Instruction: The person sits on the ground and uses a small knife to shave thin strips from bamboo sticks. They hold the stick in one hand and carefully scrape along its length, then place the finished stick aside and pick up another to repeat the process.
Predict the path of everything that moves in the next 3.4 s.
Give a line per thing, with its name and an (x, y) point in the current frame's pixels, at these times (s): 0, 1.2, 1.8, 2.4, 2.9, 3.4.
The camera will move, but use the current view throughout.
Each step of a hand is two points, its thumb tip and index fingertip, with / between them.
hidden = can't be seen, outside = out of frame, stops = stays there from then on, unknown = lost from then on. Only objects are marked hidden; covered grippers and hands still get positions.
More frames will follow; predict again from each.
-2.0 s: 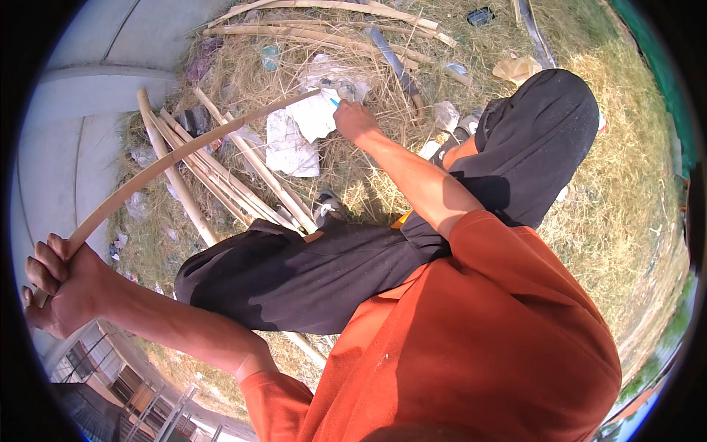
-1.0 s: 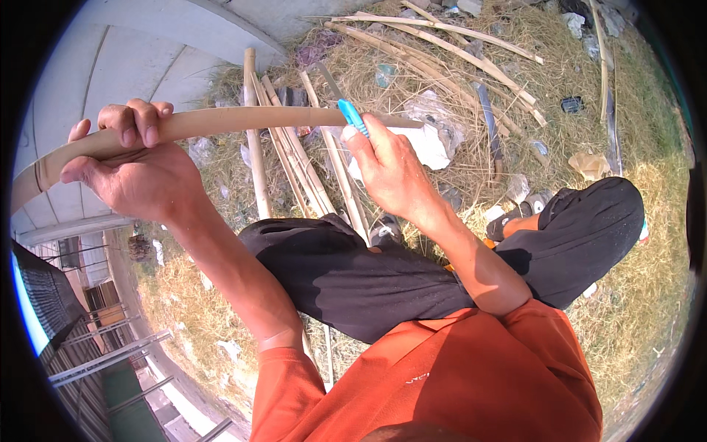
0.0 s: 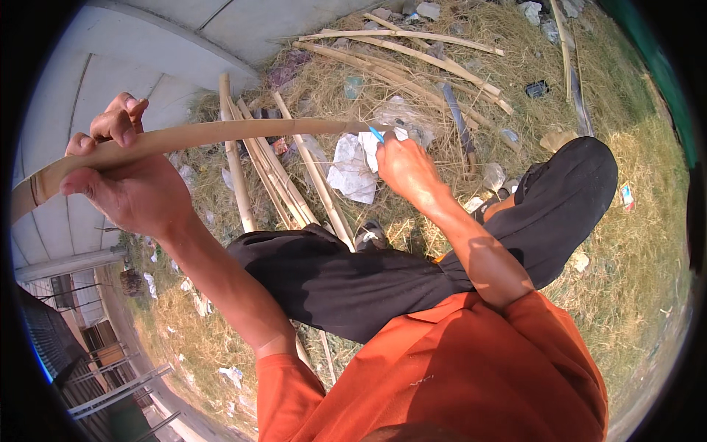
flat shaved bamboo strip: (221, 131) (216, 142) (208, 128) (222, 136) (233, 139) (241, 144)
left hand: (64, 202)/(94, 139) (72, 223)/(99, 170) (67, 196)/(99, 136) (65, 215)/(97, 159) (65, 224)/(88, 174) (66, 235)/(89, 186)

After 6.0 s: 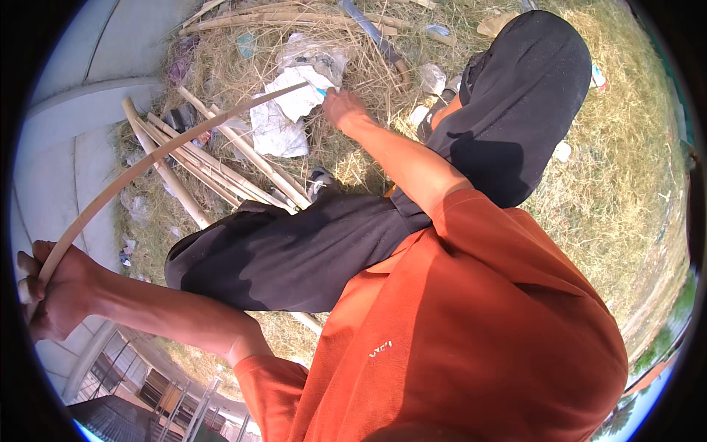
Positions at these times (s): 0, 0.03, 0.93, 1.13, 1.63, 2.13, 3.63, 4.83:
small blue-handled knife: (321, 92) (321, 92) (335, 89) (336, 76) (254, 76) (158, 89) (213, 115) (270, 111)
flat shaved bamboo strip: (160, 152) (159, 153) (99, 176) (66, 210) (79, 186) (60, 138) (80, 219) (113, 202)
right hand: (331, 100)/(334, 96) (333, 100)/(335, 96) (335, 95)/(344, 103) (331, 82)/(340, 89) (246, 93)/(260, 90) (154, 111)/(159, 93) (224, 135)/(231, 121) (293, 125)/(295, 110)

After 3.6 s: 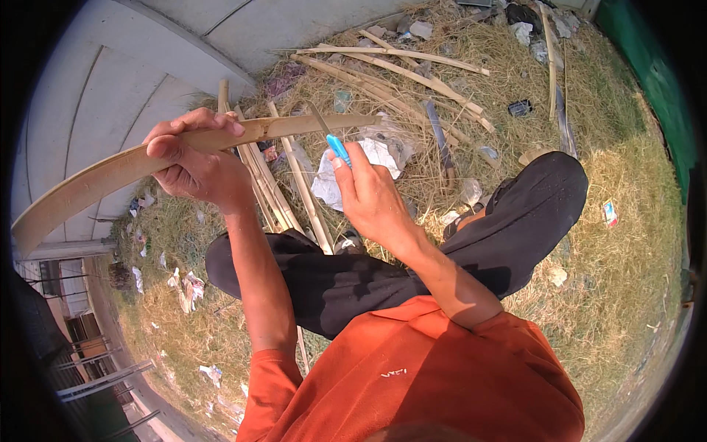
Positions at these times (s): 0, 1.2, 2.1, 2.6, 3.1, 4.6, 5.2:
small blue-handled knife: (336, 147) (362, 166) (351, 158) (373, 158) (381, 157) (382, 154) (389, 160)
flat shaved bamboo strip: (226, 135) (271, 148) (269, 151) (270, 151) (276, 150) (254, 148) (255, 146)
left hand: (157, 145)/(180, 121) (125, 175)/(182, 139) (116, 190)/(170, 155) (114, 201)/(171, 165) (108, 190)/(164, 163) (109, 178)/(154, 163) (106, 184)/(151, 169)
right hand: (339, 164)/(342, 158) (374, 184)/(377, 174) (365, 175)/(370, 171) (380, 172)/(384, 169) (390, 169)/(390, 167) (385, 168)/(388, 166) (396, 170)/(396, 169)

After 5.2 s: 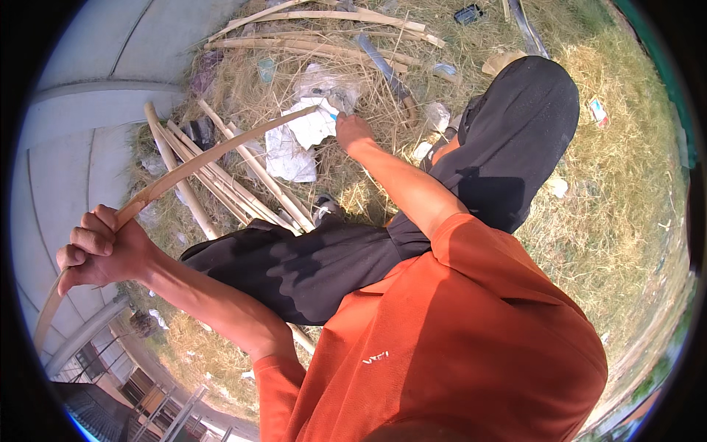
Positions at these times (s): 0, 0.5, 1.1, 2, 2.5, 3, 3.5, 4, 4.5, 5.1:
small blue-handled knife: (333, 116) (207, 185) (227, 174) (240, 167) (277, 143) (276, 151) (299, 142) (313, 130) (316, 121) (324, 120)
flat shaved bamboo strip: (166, 182) (135, 215) (135, 232) (142, 222) (149, 208) (152, 211) (156, 203) (164, 200) (172, 185) (173, 185)
left hand: (67, 301)/(88, 266) (71, 314)/(95, 268) (67, 318)/(93, 259) (74, 308)/(90, 244) (79, 319)/(100, 257) (93, 337)/(112, 268) (91, 333)/(113, 262) (92, 341)/(114, 271) (92, 340)/(111, 274) (88, 335)/(108, 275)
right hand: (342, 124)/(344, 123) (227, 199)/(232, 185) (256, 203)/(248, 169) (258, 185)/(264, 170) (288, 155)/(297, 148) (285, 164)/(292, 156) (308, 155)/(316, 153) (314, 137)/(322, 134) (327, 131)/(328, 127) (331, 133)/(334, 130)

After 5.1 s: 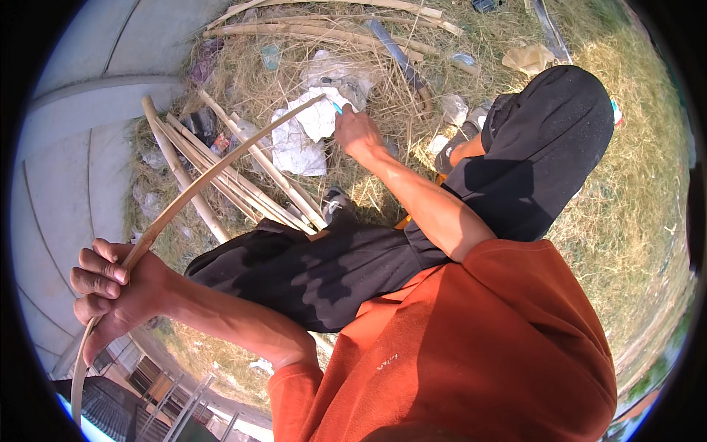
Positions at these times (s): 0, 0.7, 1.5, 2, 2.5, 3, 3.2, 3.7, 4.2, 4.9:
small blue-handled knife: (337, 107) (373, 106) (376, 118) (374, 113) (407, 36) (417, 45) (410, 48) (411, 46) (392, 53) (400, 49)
flat shaved bamboo strip: (171, 211) (81, 302) (132, 266) (201, 173) (201, 173) (201, 173) (201, 173) hidden hidden hidden
bunch of pale bamboo strips: (261, 160) (261, 160) (261, 160) (261, 160) (261, 160) (249, 148) (249, 150) (184, 191) (202, 163) (205, 172)
clear plastic bag: hidden (248, 132) (248, 132) (248, 132) (248, 132) (248, 132) (248, 133) (197, 173) (214, 137) (210, 138)
left hand: (101, 369)/(112, 306) (57, 349)/(53, 316) (79, 249)/(78, 232) (169, 180)/(152, 193) (273, 157)/(255, 149) (276, 151)/(247, 150) (278, 155)/(248, 152) (218, 192)/(199, 192) (221, 158)/(210, 157) (229, 149)/(210, 143)
right hand: (346, 122)/(348, 118) (369, 114)/(376, 121) (372, 125)/(381, 124) (369, 121)/(377, 117) (399, 40)/(404, 41) (406, 48)/(411, 50) (401, 52)/(405, 55) (401, 49)/(406, 51) (381, 58)/(388, 59) (387, 53)/(394, 54)

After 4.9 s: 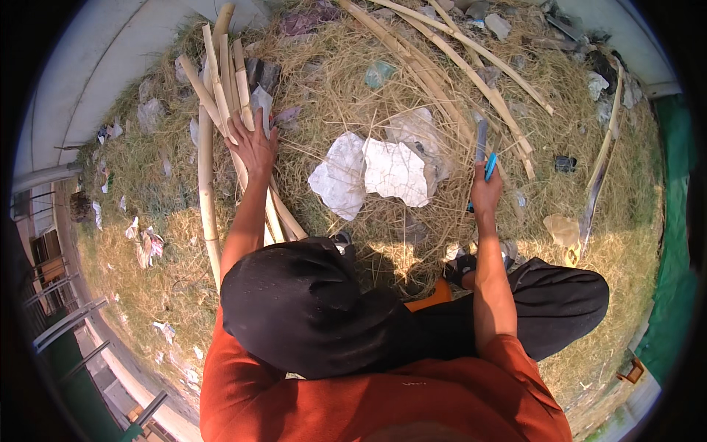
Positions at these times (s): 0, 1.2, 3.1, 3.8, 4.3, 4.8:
small blue-handled knife: (490, 166) (501, 118) (410, 152) (388, 245) (310, 222) (355, 197)
bunch of pale bamboo strips: (235, 138) (222, 158) stops
clear plastic bag: (262, 106) outside stops
wide rough bamboo strip: (477, 80) (463, 76) (163, 122) (31, 193) (82, 121) (91, 67)
narrow pale bamboo strip: hidden (293, 158) (231, 368) stops
left hand: (272, 131)/(259, 111) (305, 167)/(295, 143) unknown
right hand: (480, 162)/(481, 164) (499, 128)/(507, 123) (384, 189)/(405, 149) (318, 294)/(352, 228) (285, 254)/(284, 215) (304, 242)/(304, 198)

